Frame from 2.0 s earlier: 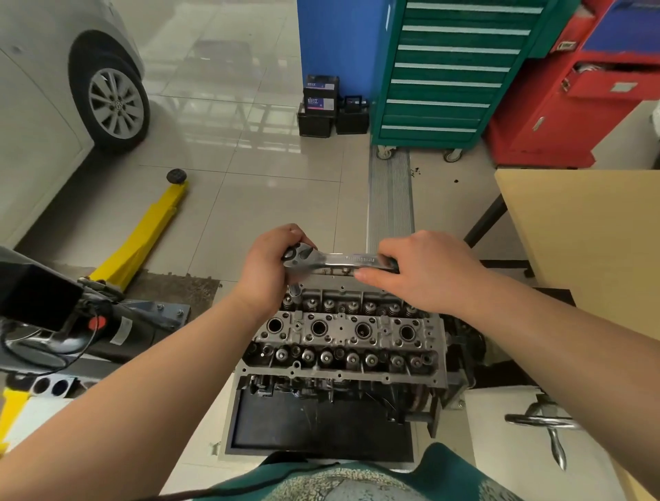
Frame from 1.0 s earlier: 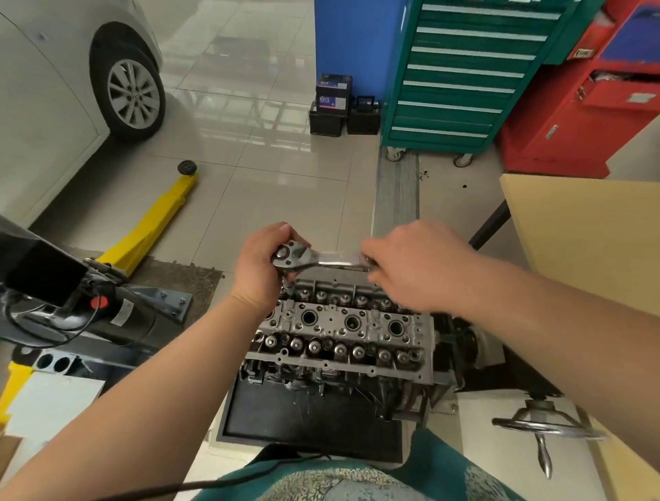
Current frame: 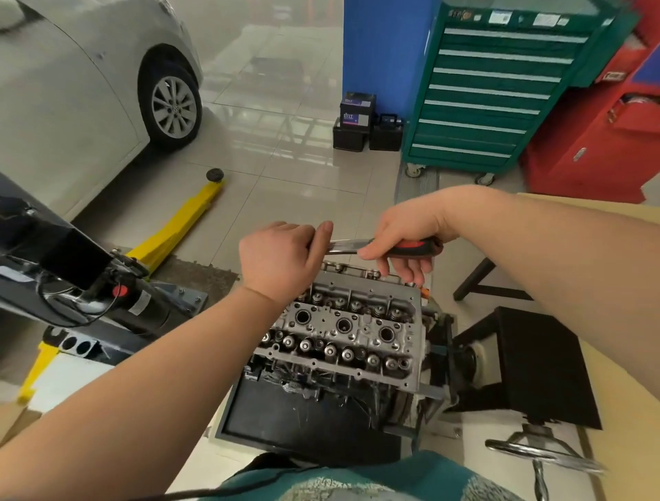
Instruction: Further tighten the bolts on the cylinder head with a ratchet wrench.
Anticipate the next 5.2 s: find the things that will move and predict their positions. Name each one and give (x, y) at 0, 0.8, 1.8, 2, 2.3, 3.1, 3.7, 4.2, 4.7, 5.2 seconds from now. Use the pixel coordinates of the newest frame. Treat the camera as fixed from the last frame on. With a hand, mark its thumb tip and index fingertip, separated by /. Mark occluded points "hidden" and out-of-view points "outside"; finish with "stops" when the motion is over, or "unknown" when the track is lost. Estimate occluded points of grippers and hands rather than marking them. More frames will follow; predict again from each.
ratchet wrench with black and red handle: (363, 247) (360, 295) (312, 326) (312, 325) (314, 324) (285, 336) (300, 327) (356, 287) (358, 264) (396, 275)
chrome extension bar: hidden hidden hidden hidden hidden hidden hidden hidden (283, 271) (320, 278)
left hand: (324, 220)/(301, 257) (328, 237)/(308, 261) (314, 242)/(280, 264) (295, 222)/(292, 254) (282, 214)/(288, 247) (293, 221)/(281, 250) (286, 223)/(286, 257) (282, 221)/(293, 246) (277, 212)/(289, 230) (322, 225)/(332, 245)
right hand: (357, 259)/(383, 274) (349, 314)/(359, 322) (293, 349)/(290, 345) (297, 351)/(293, 347) (297, 350)/(292, 344) (260, 354)/(259, 349) (291, 349)/(288, 337) (352, 299)/(366, 304) (357, 278)/(366, 284) (400, 288)/(409, 298)

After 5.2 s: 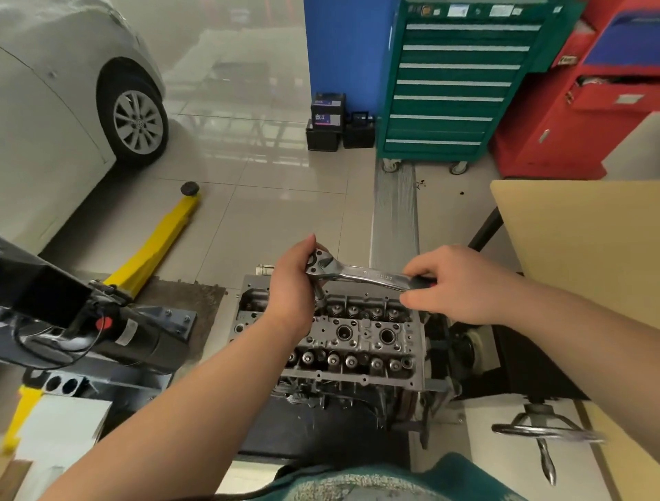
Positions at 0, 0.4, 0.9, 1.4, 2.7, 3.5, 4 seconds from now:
ratchet wrench with black and red handle: (394, 281) (401, 288) (400, 252) (400, 289) (412, 249) (409, 313) (386, 339)
chrome extension bar: (319, 292) (326, 298) (330, 298) (333, 302) hidden hidden hidden
left hand: (314, 238)/(327, 257) (320, 248)/(334, 268) (315, 265)/(334, 262) (317, 252)/(325, 259) (313, 219)/(339, 238) (298, 230)/(333, 248) (331, 213)/(338, 255)
right hand: (399, 294)/(409, 302) (405, 302)/(410, 306) (405, 258)/(421, 262) (408, 294)/(416, 297) (431, 272)/(434, 279) (420, 344)/(426, 343) (383, 373)/(387, 369)

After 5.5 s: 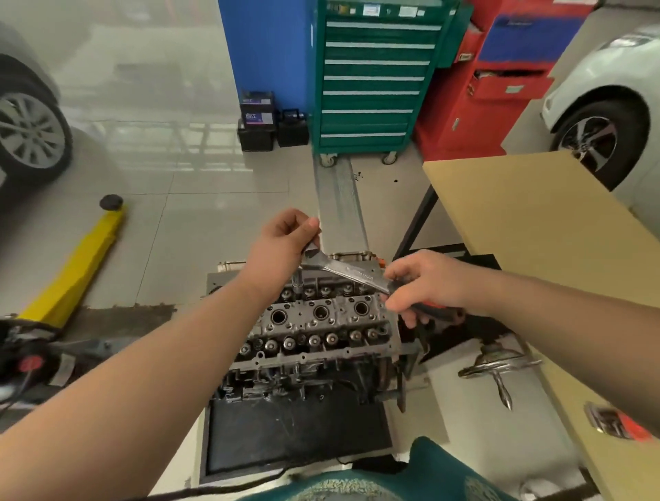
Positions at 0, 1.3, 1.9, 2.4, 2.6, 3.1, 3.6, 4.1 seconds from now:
ratchet wrench with black and red handle: (378, 283) (385, 273) (382, 257) (421, 204) (426, 226) (424, 239) (430, 237) (426, 286)
chrome extension bar: hidden hidden hidden (339, 239) (353, 256) hidden hidden hidden
left hand: (317, 222)/(317, 238) (305, 206)/(310, 234) (318, 221)/(329, 242) (367, 183)/(375, 197) (374, 209)/(382, 221) (370, 228)/(378, 241) (376, 223)/(387, 236) (381, 238)/(384, 251)
right hand: (385, 306)/(378, 299) (394, 297)/(403, 295) (389, 274)/(385, 276) (437, 217)/(432, 222) (438, 236)/(429, 241) (436, 246)/(432, 251) (434, 244)/(448, 247) (427, 307)/(431, 306)

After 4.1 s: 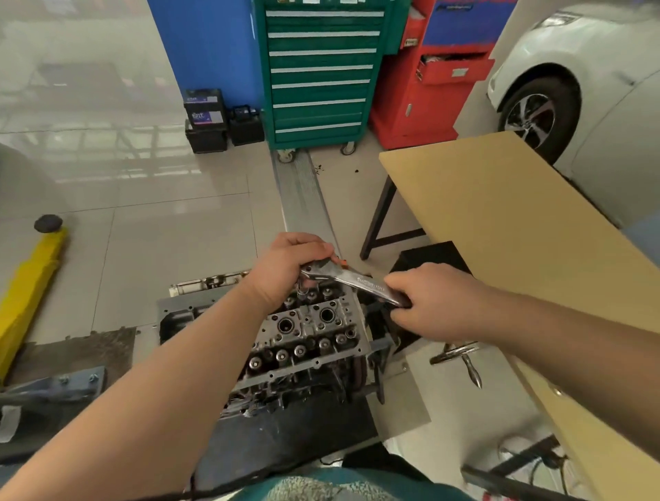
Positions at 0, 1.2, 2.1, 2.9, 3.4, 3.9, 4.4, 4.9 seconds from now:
ratchet wrench with black and red handle: (384, 292) (382, 228) (385, 283) (401, 278) (400, 288) (386, 314) (351, 339) (333, 344)
left hand: (334, 248)/(339, 261) (308, 237)/(313, 238) (307, 230)/(311, 252) (315, 222)/(332, 247) (306, 217)/(329, 248) (327, 216)/(328, 256) (331, 224)/(319, 264) (311, 222)/(308, 265)
right hand: (387, 314)/(391, 313) (399, 247)/(389, 246) (408, 301)/(412, 308) (416, 292)/(407, 308) (414, 315)/(424, 316) (387, 341)/(402, 347) (341, 371)/(365, 387) (320, 372)/(343, 395)

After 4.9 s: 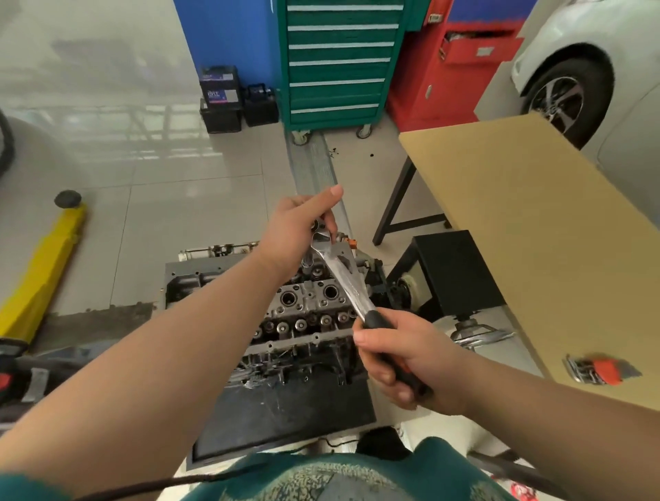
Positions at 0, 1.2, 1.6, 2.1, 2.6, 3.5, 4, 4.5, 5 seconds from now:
ratchet wrench with black and red handle: (365, 309) (390, 224) (421, 143) (437, 207) (427, 202) (461, 244) (457, 241) (466, 237) (459, 245)
chrome extension bar: hidden (331, 251) (347, 177) (382, 239) (377, 249) (384, 249) (388, 249) (393, 251) hidden
left hand: (343, 187)/(338, 232) (313, 206)/(332, 222) (329, 111)/(340, 136) (361, 190)/(379, 206) (355, 211)/(382, 215) (386, 210)/(400, 217) (371, 214)/(388, 209) (372, 218)/(392, 212) (370, 205)/(386, 194)
right hand: (351, 335)/(377, 357) (383, 226)/(380, 237) (417, 149)/(418, 158) (426, 211)/(422, 222) (422, 208)/(406, 218) (460, 261)/(475, 265) (463, 255)/(459, 259) (468, 253)/(499, 254) (470, 262)/(461, 272)

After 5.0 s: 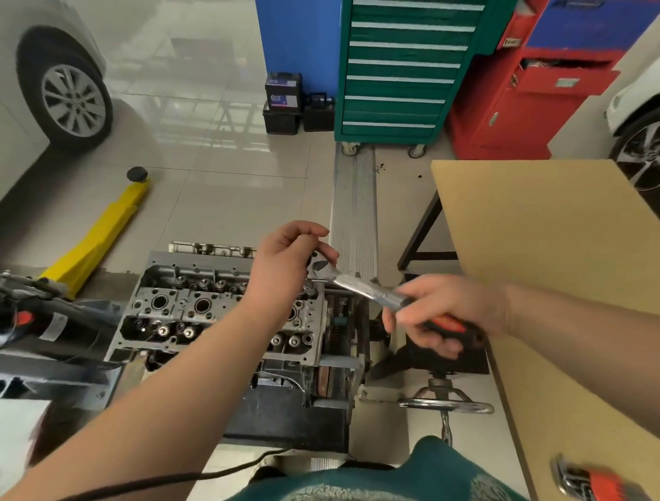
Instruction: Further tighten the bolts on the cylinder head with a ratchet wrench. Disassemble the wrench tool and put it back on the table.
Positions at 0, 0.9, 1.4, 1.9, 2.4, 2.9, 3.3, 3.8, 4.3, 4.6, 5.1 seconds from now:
ratchet wrench with black and red handle: (392, 301) (415, 277) (410, 288) (383, 271) (329, 270) (374, 280) (367, 330) outside outside outside outside
chrome extension bar: hidden hidden hidden (318, 288) (288, 280) (317, 271) (336, 209) (514, 369) (607, 478) outside outside
socket with long dark bit: hidden hidden hidden hidden hidden hidden (342, 293) (453, 466) outside outside outside
left hand: (311, 237)/(327, 230) (313, 219)/(331, 244) (318, 219)/(332, 236) (307, 258)/(328, 254) (312, 277)/(316, 254) (315, 280)/(324, 262) (344, 228)/(354, 226) (512, 396)/(529, 404) outside outside outside
right hand: (394, 323)/(390, 330) (429, 305)/(439, 300) (417, 320)/(425, 318) (369, 287)/(368, 272) (288, 249)/(309, 271) (341, 245)/(344, 235) (341, 271)/(354, 263) (467, 419)/(470, 424) outside outside outside

